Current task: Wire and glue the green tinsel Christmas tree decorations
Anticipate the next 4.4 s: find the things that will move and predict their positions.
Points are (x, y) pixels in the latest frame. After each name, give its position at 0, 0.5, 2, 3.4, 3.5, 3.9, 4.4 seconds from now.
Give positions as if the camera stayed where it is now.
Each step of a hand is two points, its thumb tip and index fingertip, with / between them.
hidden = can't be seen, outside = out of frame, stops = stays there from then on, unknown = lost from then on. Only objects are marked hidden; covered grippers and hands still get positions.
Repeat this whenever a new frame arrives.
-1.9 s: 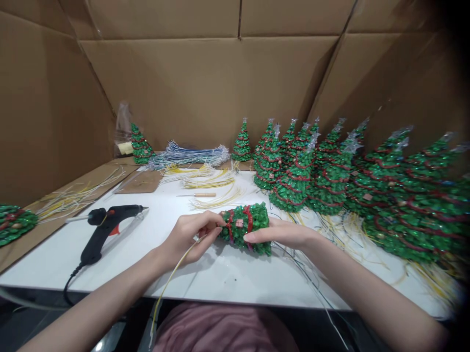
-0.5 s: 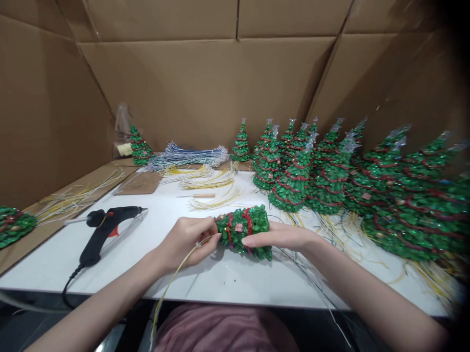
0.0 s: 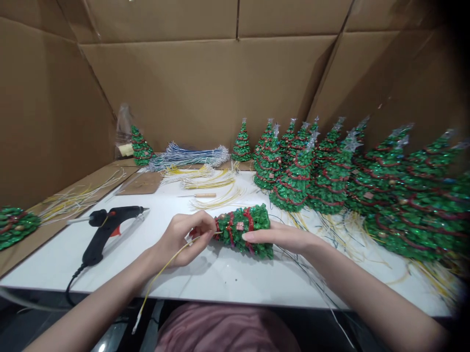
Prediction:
yellow and white light wire: (167, 264) (172, 267) (169, 252) (170, 248) (170, 247) (179, 242) (182, 236)
left hand: (210, 234)/(212, 235) (208, 236)/(213, 237) (210, 233)/(212, 236) (216, 232)/(216, 236) (216, 231)/(216, 235) (213, 237)/(213, 237) (215, 225)/(215, 228)
right hand: (243, 239)/(225, 226) (243, 241)/(231, 235) (265, 242)/(236, 228) (264, 237)/(237, 232) (265, 237)/(238, 230) (274, 254)/(245, 242) (268, 241)/(243, 235)

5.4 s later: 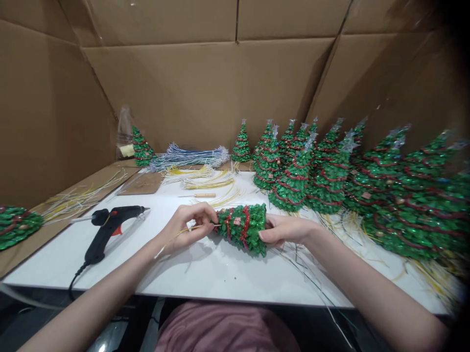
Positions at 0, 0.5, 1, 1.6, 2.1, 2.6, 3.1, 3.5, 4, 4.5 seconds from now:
yellow and white light wire: (191, 229) (195, 222) (203, 226) (204, 224) (210, 217) (213, 217) (221, 216) (214, 215) (217, 212) (218, 213)
left hand: (213, 225)/(214, 224) (213, 222)/(218, 221) (216, 225)/(219, 224) (216, 225)/(216, 228) (222, 219)/(223, 220) (210, 215)/(211, 215) (222, 218)/(223, 218) (212, 215)/(212, 215) stops
right hand: (261, 241)/(262, 235) (259, 238)/(262, 234) (260, 237)/(260, 233) (265, 230)/(273, 232) (262, 227)/(271, 230) (262, 226)/(273, 225) (261, 226)/(268, 227) (261, 226)/(269, 224) (261, 223)/(275, 228) (260, 222)/(279, 228)

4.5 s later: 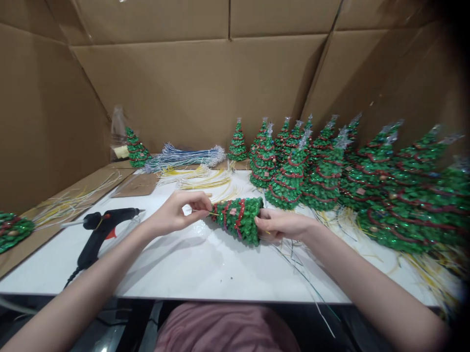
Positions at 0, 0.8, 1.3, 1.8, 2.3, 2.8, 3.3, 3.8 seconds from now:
green Christmas tree decoration with red garland: (235, 218) (236, 218) (236, 217) (236, 217) (235, 216) (236, 216) (235, 220) (237, 230)
yellow and white light wire: (213, 213) (213, 213) (213, 213) (212, 213) (211, 213) (214, 211) (212, 222) (212, 228)
left hand: (209, 213)/(208, 214) (209, 213)/(208, 215) (209, 214)/(208, 215) (208, 217)/(208, 216) (207, 212)/(208, 214) (212, 213)/(214, 211) (210, 224)/(203, 229) (208, 230)/(202, 235)
right hand: (255, 221)/(274, 226) (256, 224)/(274, 223) (254, 220)/(271, 231) (255, 220)/(267, 226) (254, 222)/(266, 224) (247, 205)/(267, 215) (243, 209)/(265, 214) (243, 204)/(261, 220)

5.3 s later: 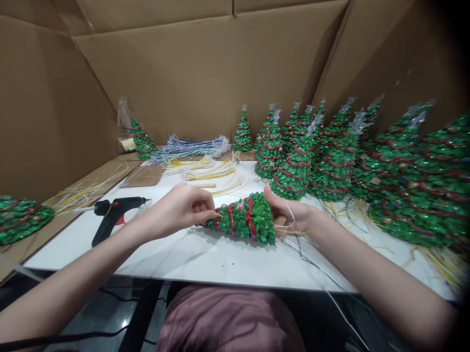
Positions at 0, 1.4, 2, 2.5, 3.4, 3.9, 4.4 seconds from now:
yellow and white light wire: (220, 216) (277, 232) (278, 233) (281, 220) (279, 238) (284, 220) (283, 219)
right hand: (263, 187)/(275, 215) (262, 187)/(276, 215) (262, 190)/(274, 221) (275, 218)/(282, 223) (254, 228)/(261, 232) (250, 212)/(264, 216) (250, 209)/(267, 214)

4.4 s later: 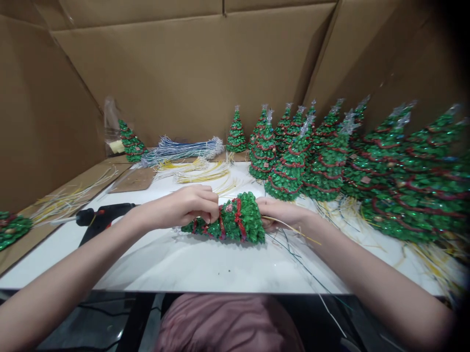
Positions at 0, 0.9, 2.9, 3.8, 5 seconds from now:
green Christmas tree decoration with red garland: (232, 219) (233, 219) (226, 219) (219, 229) (221, 229)
yellow and white light wire: (279, 222) (277, 226) (269, 230) (260, 249) (258, 251)
black hot glue gun: (100, 219) (100, 219) (100, 219) (119, 253) (139, 234)
left hand: (210, 210)/(210, 226) (210, 216)/(208, 222) (94, 249)/(89, 233) (142, 265)/(146, 262) (160, 247)/(125, 267)
right hand: (245, 213)/(263, 217) (242, 214)/(257, 223) (240, 221)/(255, 226) (231, 232)/(231, 240) (230, 234)/(230, 245)

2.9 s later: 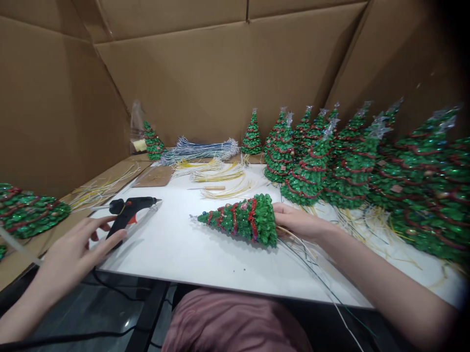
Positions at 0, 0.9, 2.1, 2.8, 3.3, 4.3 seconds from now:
green Christmas tree decoration with red garland: (243, 218) (236, 227) stops
yellow and white light wire: (287, 233) (277, 250) stops
black hot glue gun: (127, 212) (149, 239) (171, 222) (175, 218) (176, 216) (169, 221)
left hand: (122, 236)/(117, 221) (166, 253)/(168, 251) (185, 238)/(154, 252) (187, 235)/(156, 247) (188, 234)/(155, 247) (177, 237)/(154, 249)
right hand: (258, 221)/(272, 227) (248, 231)/(247, 239) (247, 232)/(246, 244) (251, 234)/(248, 246) (249, 235)/(245, 246) (251, 236)/(253, 248)

